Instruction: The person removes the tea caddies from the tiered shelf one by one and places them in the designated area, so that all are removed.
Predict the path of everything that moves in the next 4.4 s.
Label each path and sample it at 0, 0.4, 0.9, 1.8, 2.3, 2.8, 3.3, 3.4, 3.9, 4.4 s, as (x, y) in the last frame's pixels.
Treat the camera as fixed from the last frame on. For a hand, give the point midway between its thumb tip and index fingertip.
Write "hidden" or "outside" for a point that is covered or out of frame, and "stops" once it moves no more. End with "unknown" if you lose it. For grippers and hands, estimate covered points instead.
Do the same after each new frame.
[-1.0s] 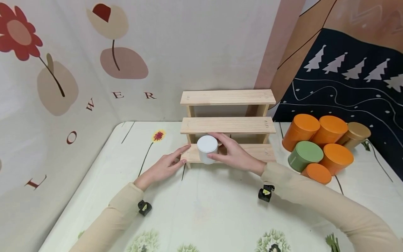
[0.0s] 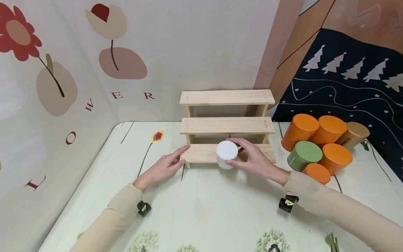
white tea caddy: (227, 155) (239, 157) (256, 160) (296, 162) (321, 160) (349, 161) (354, 170) (352, 171) (344, 175) (339, 179)
right hand: (221, 152) (234, 154) (252, 156) (291, 157) (320, 153) (349, 154) (354, 164) (352, 166) (343, 171) (338, 174)

